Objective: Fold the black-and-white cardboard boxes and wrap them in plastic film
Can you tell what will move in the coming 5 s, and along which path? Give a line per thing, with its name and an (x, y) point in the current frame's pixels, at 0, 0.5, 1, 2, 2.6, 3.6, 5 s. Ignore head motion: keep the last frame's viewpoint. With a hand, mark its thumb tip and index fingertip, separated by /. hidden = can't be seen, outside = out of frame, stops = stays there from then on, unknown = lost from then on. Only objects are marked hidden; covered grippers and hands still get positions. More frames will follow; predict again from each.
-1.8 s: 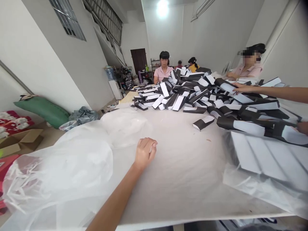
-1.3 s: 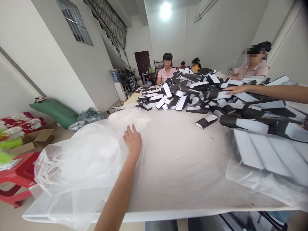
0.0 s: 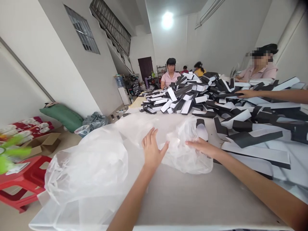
translucent plastic film bag: (187, 149) (187, 135) (193, 132) (199, 142) (205, 143) (193, 153) (200, 143)
left hand: (168, 143)/(161, 132) (161, 138)/(159, 145) (156, 133)/(154, 146) (163, 144)/(166, 146) (160, 140)/(160, 145) (147, 131)/(147, 138) (163, 142)/(163, 142)
right hand: (186, 142)/(184, 144) (204, 126)/(206, 130) (238, 112)/(234, 118) (219, 119)/(224, 126) (236, 111)/(233, 117) (222, 123)/(218, 126) (244, 117)/(232, 121)

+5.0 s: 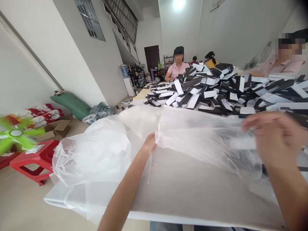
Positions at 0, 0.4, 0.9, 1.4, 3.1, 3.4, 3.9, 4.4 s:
translucent plastic film bag: (205, 140) (208, 141) (202, 140) (218, 137) (213, 174) (199, 182) (203, 182) (196, 186)
left hand: (165, 136)/(165, 136) (165, 143)/(163, 140) (144, 124)/(155, 127) (160, 130)/(158, 134) (159, 134)/(159, 134) (157, 138)/(158, 136) (144, 127)/(137, 117) (147, 127)/(147, 130)
right hand: (261, 116)/(245, 119) (174, 121)/(174, 112) (176, 108)/(181, 109) (180, 91)/(187, 92) (204, 120)/(209, 121) (208, 133)/(214, 132) (162, 131)/(160, 127) (150, 147)/(150, 148)

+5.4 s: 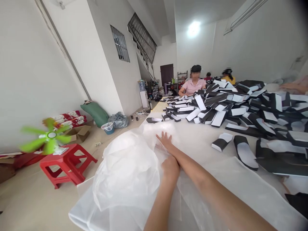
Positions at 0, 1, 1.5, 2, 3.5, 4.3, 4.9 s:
translucent plastic film bag: (226, 192) (213, 206) (232, 203) (218, 185) (215, 194) stops
black-and-white cardboard box: hidden hidden hidden hidden hidden (292, 152) (254, 151)
black-and-white cardboard box: hidden hidden hidden hidden hidden (270, 137) (249, 134)
left hand: (174, 163)/(175, 163) (175, 145)/(174, 140) (180, 146)/(177, 136) (178, 147)/(171, 140) unknown
right hand: (156, 144)/(157, 134) (228, 162)/(229, 158) (229, 141)/(228, 141) (215, 132)/(218, 133) outside/(261, 203) (304, 167)/(294, 145) (274, 159)/(260, 141)

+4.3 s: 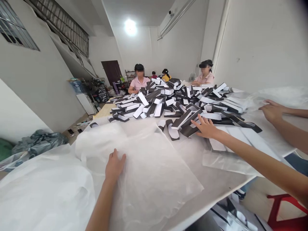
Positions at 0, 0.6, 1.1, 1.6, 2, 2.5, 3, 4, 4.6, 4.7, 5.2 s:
black-and-white cardboard box: (191, 125) (177, 132) (169, 130) (172, 116) (141, 153) (131, 159) (131, 159) (141, 124) (150, 118) (150, 118) (155, 117)
black-and-white cardboard box: (182, 119) (172, 120) (170, 120) (169, 101) (145, 129) (134, 138) (144, 127) (153, 111) (163, 107) (162, 108) (161, 111)
left hand: (123, 154)/(114, 149) (124, 154)/(115, 149) (124, 154)/(115, 149) (131, 150)/(119, 140) (149, 159)/(133, 138) (121, 146)/(124, 143) (124, 146)/(131, 147) (139, 107)/(146, 110) (145, 103)/(152, 107) (146, 104)/(152, 109) (152, 105)/(154, 106)
right hand: (196, 132)/(191, 121) (185, 133)/(178, 123) (176, 133)/(173, 127) (166, 117)/(165, 113) (145, 146)/(137, 142) (133, 150)/(130, 145) (140, 131)/(139, 132) (156, 107)/(148, 117) (165, 102)/(163, 101) (164, 102)/(163, 101) (163, 104)/(161, 99)

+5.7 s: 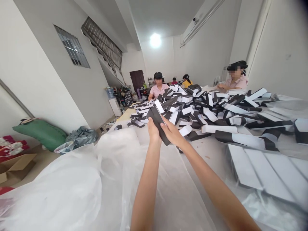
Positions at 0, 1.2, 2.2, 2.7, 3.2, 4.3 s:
translucent plastic film bag: (164, 192) (164, 192) (164, 192) (155, 191) (136, 166) (151, 165)
black-and-white cardboard box: (158, 126) (186, 97) (190, 94) (203, 92) (178, 120) (176, 158)
black-and-white cardboard box: (162, 123) (194, 93) (198, 92) (212, 90) (180, 113) (172, 151)
left hand: (149, 118)/(155, 116) (181, 147)/(169, 136) (191, 131)/(189, 125) (170, 230)/(181, 204) (170, 154)/(170, 165) (170, 156)/(172, 163)
right hand: (161, 124)/(160, 116) (191, 107)/(200, 95) (193, 105)/(204, 95) (205, 103)/(214, 93) (191, 119)/(188, 112) (182, 144)/(178, 143)

